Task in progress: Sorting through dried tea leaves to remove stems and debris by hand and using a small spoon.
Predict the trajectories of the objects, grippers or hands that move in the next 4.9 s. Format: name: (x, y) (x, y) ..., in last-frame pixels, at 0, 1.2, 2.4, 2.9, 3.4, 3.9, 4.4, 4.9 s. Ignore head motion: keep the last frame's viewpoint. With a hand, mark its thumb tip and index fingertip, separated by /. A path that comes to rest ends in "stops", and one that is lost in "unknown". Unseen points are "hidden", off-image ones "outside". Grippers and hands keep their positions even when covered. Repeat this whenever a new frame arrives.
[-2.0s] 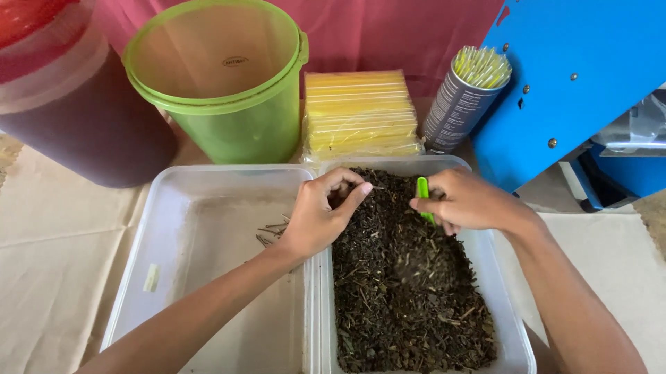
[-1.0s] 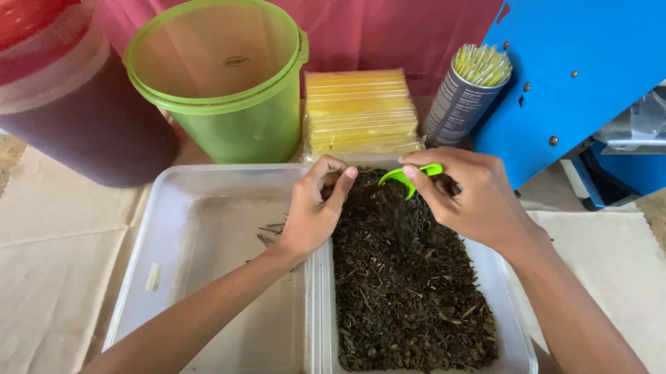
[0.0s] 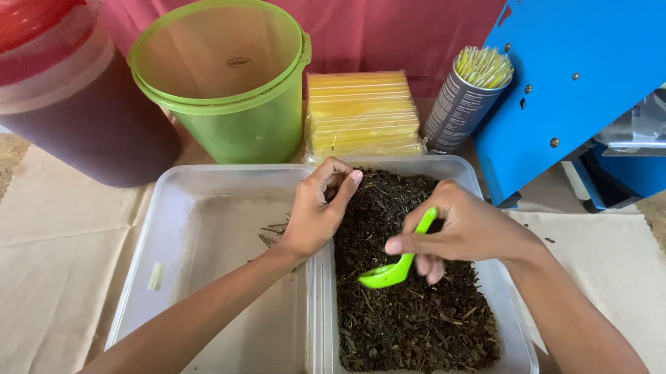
small green plastic spoon: (403, 260) (398, 240) (463, 182) (433, 182) (432, 173) stops
left hand: (358, 172)/(354, 186) (360, 180)/(360, 189) (361, 181)/(358, 187) (364, 184)/(364, 189) (365, 184)/(364, 186) (367, 186)/(366, 186) stops
right hand: (388, 250)/(397, 265) (401, 240)/(390, 243) (465, 174)/(466, 176) (420, 182)/(424, 139) (427, 228)/(415, 229) (423, 231)/(419, 231) (425, 213)/(426, 212) (419, 208)/(414, 203)

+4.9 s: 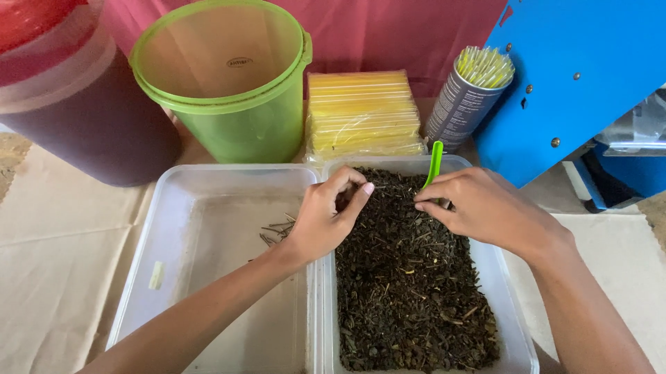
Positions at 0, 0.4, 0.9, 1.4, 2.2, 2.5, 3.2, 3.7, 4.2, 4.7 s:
thin dried tea stem: (415, 205) (391, 215) (397, 215) (397, 218) (392, 187) (383, 185) (382, 200) (378, 192) stops
left hand: (370, 189)/(368, 186) (371, 192)/(370, 195) (372, 192)/(370, 194) (370, 190)/(371, 192) (376, 196)/(377, 195) (380, 205)/(384, 204) (379, 211)/(385, 208) (374, 196)/(377, 193) (379, 200)/(383, 195) (371, 197)/(373, 189)
right hand: (419, 208)/(414, 203) (404, 218)/(391, 214) (412, 220)/(407, 220) (400, 225)/(402, 223) (404, 188)/(398, 191) (398, 190)/(387, 189) (394, 199)/(381, 197) (394, 197)/(382, 192) (397, 208)/(384, 195) (379, 204)/(373, 190)

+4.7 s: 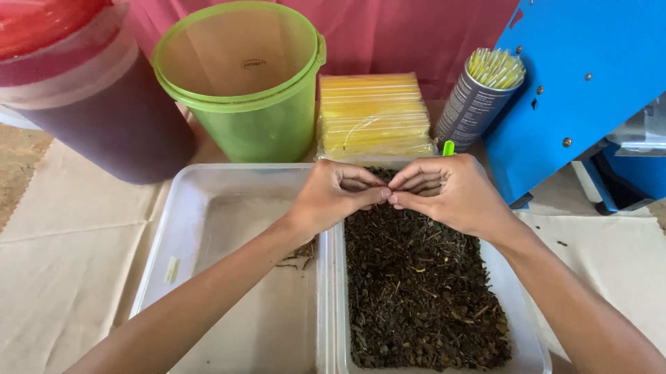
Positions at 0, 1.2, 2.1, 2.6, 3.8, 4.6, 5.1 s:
small green plastic spoon: (448, 151) (448, 151) (440, 182) (440, 168) (447, 172) (431, 193) (434, 202)
thin dried tea stem: (389, 193) (319, 205) hidden hidden hidden hidden hidden
left hand: (383, 195)/(386, 187) (324, 208)/(325, 197) (397, 215)/(400, 217) (396, 204)/(398, 206) (367, 172)/(373, 177) (379, 184)/(384, 188) (382, 191)/(381, 187)
right hand: (392, 202)/(386, 188) (321, 217)/(311, 198) (424, 171)/(438, 180) (433, 168)/(426, 161) (435, 171)/(427, 162) (407, 173)/(417, 198) (417, 193)/(422, 196)

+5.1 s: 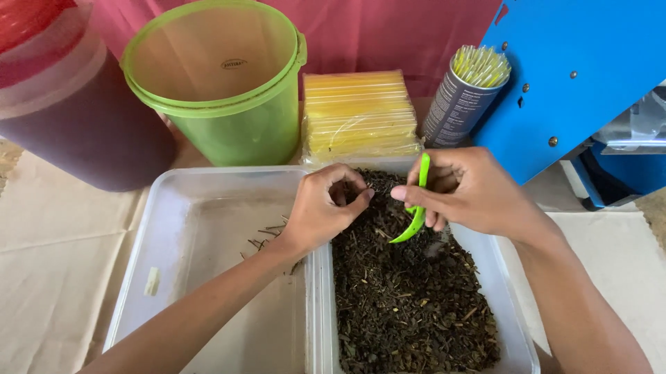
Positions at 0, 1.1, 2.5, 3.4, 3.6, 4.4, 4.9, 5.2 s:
small green plastic spoon: (418, 208) (423, 234) (419, 228) (424, 184) (415, 180) (440, 185) (425, 180) (427, 190)
right hand: (402, 197)/(407, 199) (416, 228)/(405, 233) (423, 227)/(410, 227) (422, 179)/(426, 175) (412, 180)/(413, 178) (433, 173)/(424, 156) (408, 178)/(393, 145) (385, 221)/(370, 199)

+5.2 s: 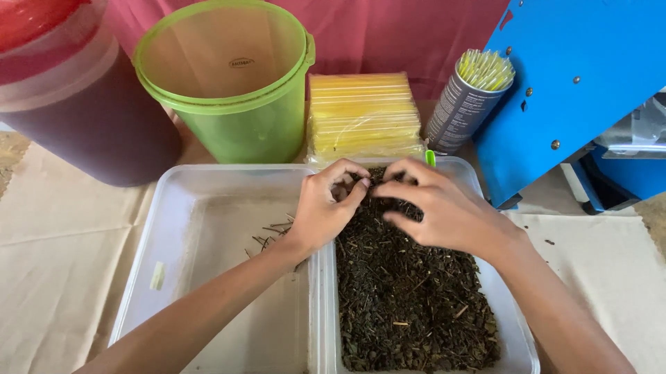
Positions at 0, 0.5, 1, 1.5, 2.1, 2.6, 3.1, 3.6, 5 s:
left hand: (366, 181)/(372, 178) (363, 182)/(370, 180) (362, 180)/(368, 178) (370, 182)/(376, 178) (364, 182)/(369, 179) (360, 175)/(366, 172) (358, 173)/(364, 171) (363, 178)/(369, 176) (360, 172)/(364, 165)
right hand: (390, 219)/(375, 198) (405, 191)/(405, 182) (369, 270)/(350, 256) (395, 213)/(381, 202) (397, 192)/(377, 185) (418, 169)/(401, 165) (406, 166)/(394, 166) (397, 193)/(390, 171) (378, 195)/(362, 187)

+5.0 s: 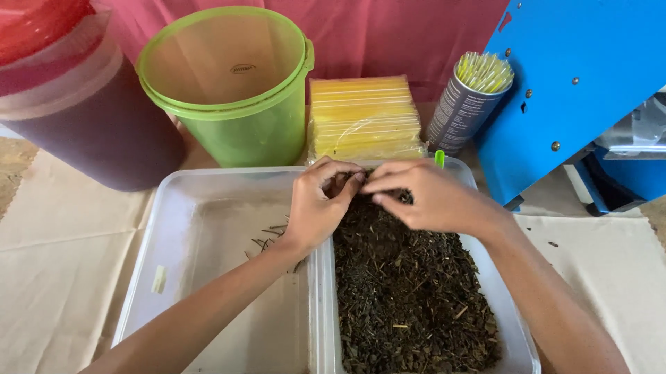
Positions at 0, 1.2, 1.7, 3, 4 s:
right hand: (377, 198)/(361, 189) (411, 222)/(404, 216) (420, 222)/(416, 219) (408, 202)/(392, 193) (434, 189)/(437, 195)

